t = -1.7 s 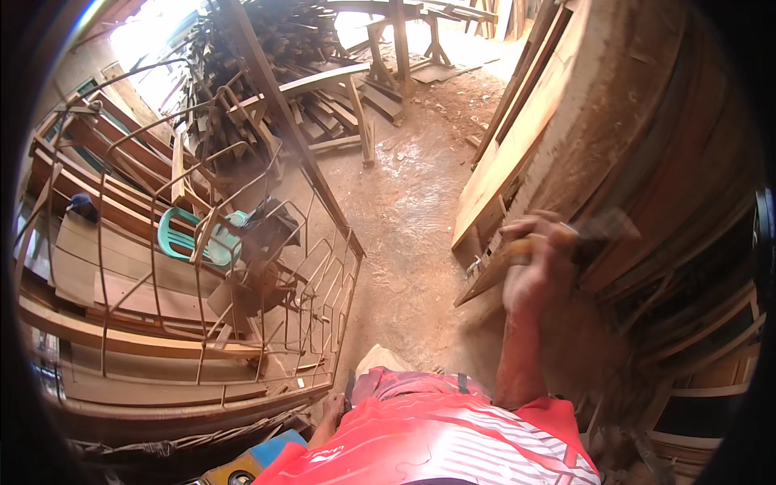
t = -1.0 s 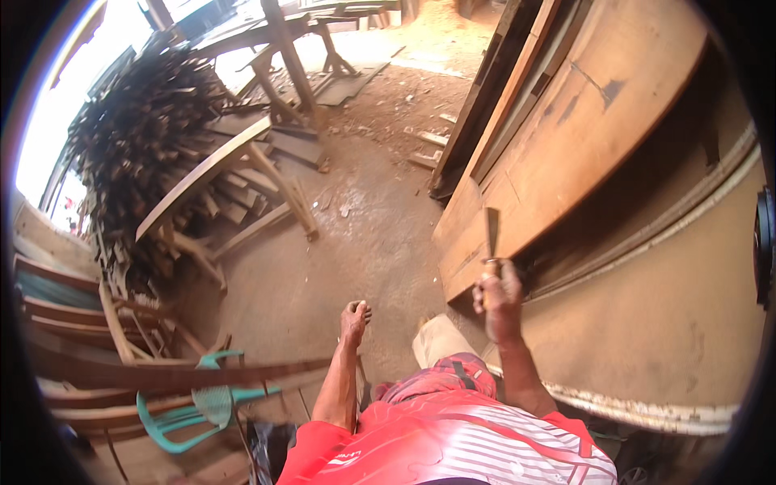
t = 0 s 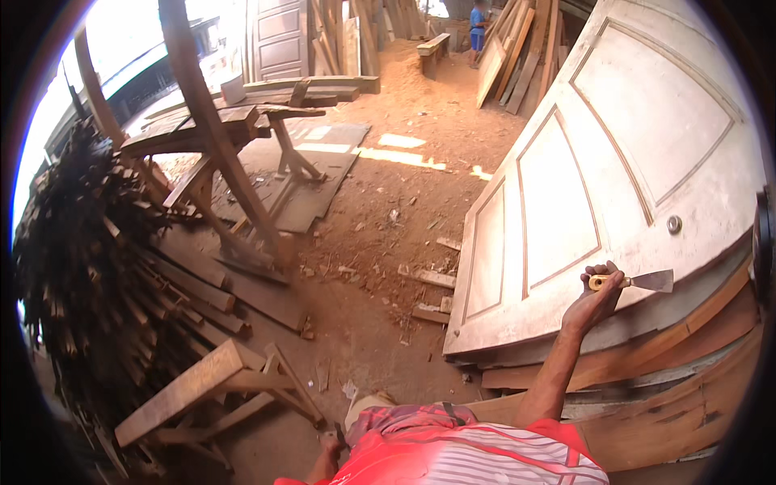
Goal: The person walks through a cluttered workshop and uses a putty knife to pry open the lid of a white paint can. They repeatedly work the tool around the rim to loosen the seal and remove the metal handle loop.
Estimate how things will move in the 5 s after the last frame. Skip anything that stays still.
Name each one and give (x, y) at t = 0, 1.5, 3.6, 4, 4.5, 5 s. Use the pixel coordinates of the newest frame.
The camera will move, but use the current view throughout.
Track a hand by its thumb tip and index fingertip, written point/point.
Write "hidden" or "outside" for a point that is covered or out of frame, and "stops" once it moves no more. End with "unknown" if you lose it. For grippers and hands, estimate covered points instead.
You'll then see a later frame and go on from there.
putty knife with wooden handle: (630, 281) (542, 148) (365, 94) (320, 86) hidden hidden
white lidded paint can: (232, 90) (232, 90) (232, 90) (232, 90) (232, 90) (212, 93)
left hand: (322, 425)/(321, 422) (374, 179)/(371, 186) (323, 105)/(324, 111) (321, 111)/(324, 116) (273, 72)/(270, 77) (220, 61)/(216, 63)
right hand: (614, 279)/(599, 267) (543, 144)/(542, 147) (363, 93)/(366, 97) (320, 87)/(323, 89) (318, 95)/(321, 97) (287, 96)/(289, 97)

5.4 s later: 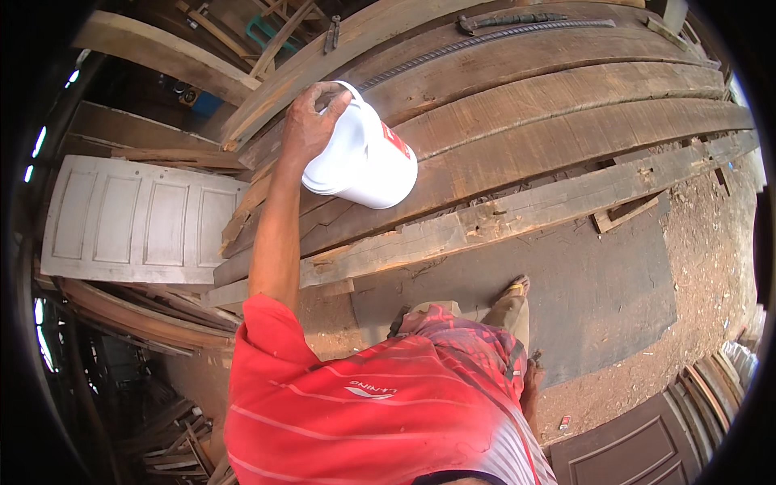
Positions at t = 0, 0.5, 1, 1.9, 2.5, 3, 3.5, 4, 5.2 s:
putty knife with wooden handle: hidden (617, 295) (462, 213) (435, 119) (434, 151) (441, 105) (436, 183) (445, 99) (449, 166)
white lidded paint can: (360, 154) (359, 161) (380, 170) (398, 160) (403, 161) (410, 155) (404, 153) (403, 154) (398, 148)
left hand: (354, 95)/(335, 85) (361, 112)/(340, 107) (361, 117)/(346, 129) (321, 133)/(337, 134) (328, 126)/(350, 123) (323, 144)/(349, 134) (342, 109)/(357, 102) (330, 141)/(337, 132) (325, 130)/(337, 119)
right hand: (530, 358)/(527, 364) (620, 284)/(615, 286) (459, 211)/(455, 214) (425, 114)/(427, 120) (411, 145)/(427, 151) (415, 97)/(434, 106) (409, 169)/(429, 169) (421, 97)/(436, 105) (441, 165)/(435, 170)

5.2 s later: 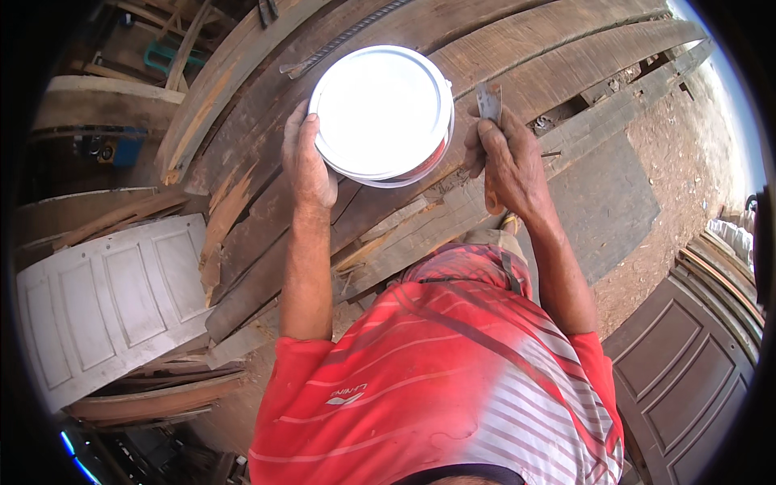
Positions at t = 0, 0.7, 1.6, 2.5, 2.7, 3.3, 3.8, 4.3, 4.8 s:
putty knife with wooden handle: (490, 121) (470, 161) (477, 168) (494, 144) (506, 144) (498, 144) (495, 146) (492, 88) (501, 184)
white lidded paint can: (382, 116) (386, 114) (390, 115) (402, 133) stops
left hand: (312, 112)/(313, 99) (340, 86)/(329, 76) (333, 72)/(344, 66) (338, 102)/(341, 90) (381, 90)/(369, 72) (414, 100)/(405, 72) (410, 108)/(408, 64) (413, 109)/(411, 70) (410, 97)/(407, 76)
right hand: (485, 122)/(469, 128) (471, 175)/(468, 153) (482, 170)/(472, 148) (495, 163)/(502, 156) (501, 165)/(511, 161) (492, 160)/(504, 153) (482, 170)/(496, 162) (492, 99)/(504, 105) (493, 202)/(493, 177)

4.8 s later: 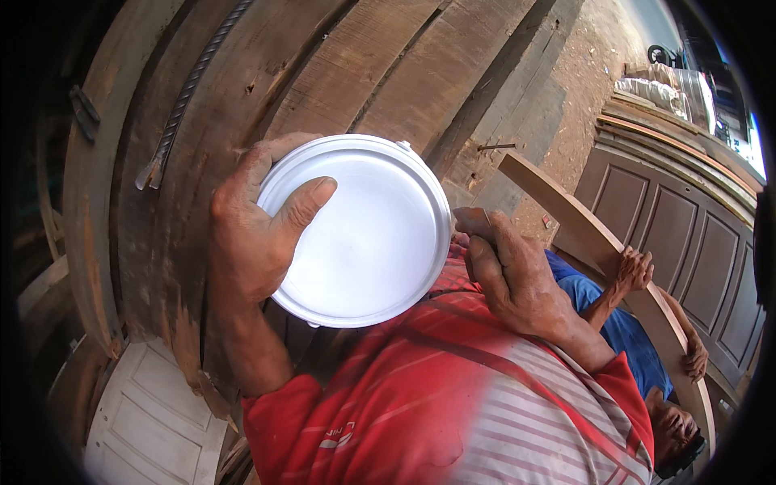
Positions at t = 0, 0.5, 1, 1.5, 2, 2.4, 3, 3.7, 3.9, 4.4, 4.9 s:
putty knife with wooden handle: (475, 226) (463, 202) (452, 192) (448, 191) (477, 189) (440, 173) (471, 177) (447, 190) (452, 191) (471, 186) (508, 208)
white lidded paint can: (354, 230) (355, 226) (355, 229) (344, 216) (343, 212) (343, 231) stops
left hand: (337, 182)/(309, 141) (338, 180)/(312, 134) (339, 185)/(316, 135) (331, 178)/(302, 133) (332, 177)/(300, 132) (413, 251)/(378, 171) (429, 237)/(401, 174) (409, 265)/(410, 205) (415, 262)/(418, 206) (425, 264)/(424, 210) (512, 279)/(531, 260)
right hand: (477, 252)/(462, 217) (464, 244)/(468, 203) (454, 221)/(457, 200) (464, 212)/(459, 182) (434, 188)/(427, 171) (445, 199)/(436, 177) (438, 194)/(439, 197) (461, 214)/(432, 205) (445, 218)/(433, 205) (472, 180)/(447, 190) (504, 155)/(464, 162)

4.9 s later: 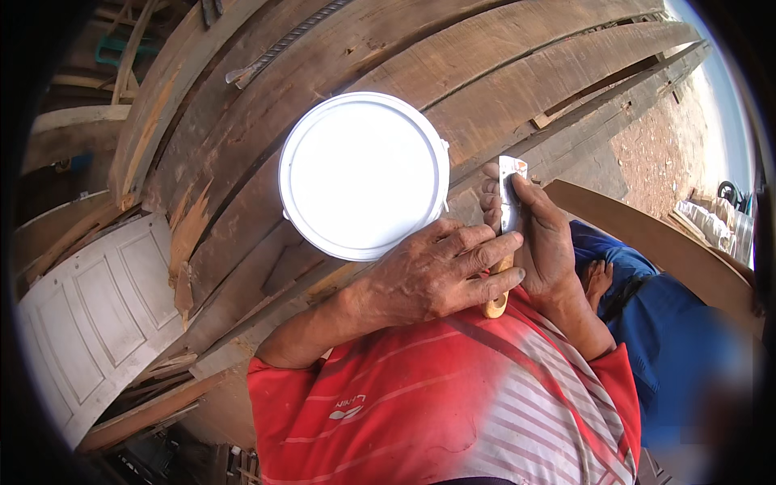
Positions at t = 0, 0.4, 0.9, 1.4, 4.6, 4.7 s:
putty knife with wooden handle: (508, 224) (481, 252) (506, 184) (490, 159) (446, 246) (445, 244)
left hand: (488, 290)/(511, 279) (483, 267)/(490, 235) (369, 139)/(341, 82) (354, 133)/(339, 90) (396, 124)/(379, 80) (395, 124)/(377, 80)
right hand: (522, 179)/(486, 173) (474, 228)/(521, 186) (560, 136)/(510, 115) (530, 102)/(489, 95) (434, 278)/(451, 237) (434, 276)/(451, 236)

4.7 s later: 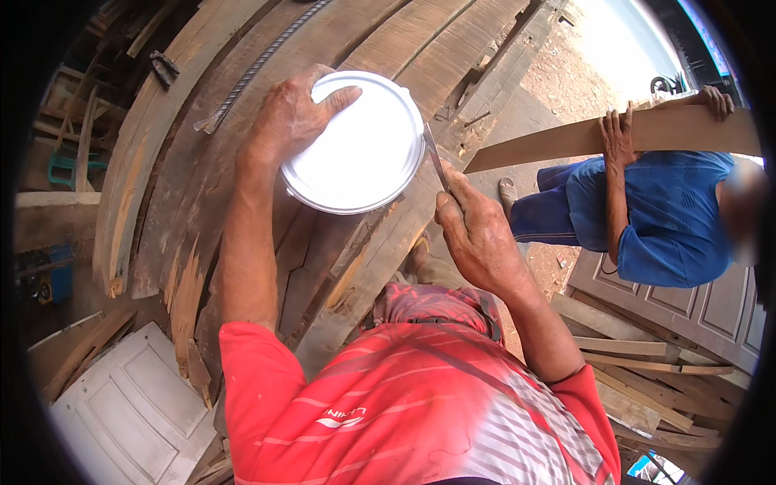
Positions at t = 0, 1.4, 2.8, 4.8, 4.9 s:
putty knife with wooden handle: (440, 172) (431, 154) (431, 131) (411, 111) (398, 88)
right hand: (443, 201)/(441, 168) (436, 183)/(438, 154) (433, 150)/(434, 149) (418, 125)/(423, 123) (408, 111)/(413, 108)

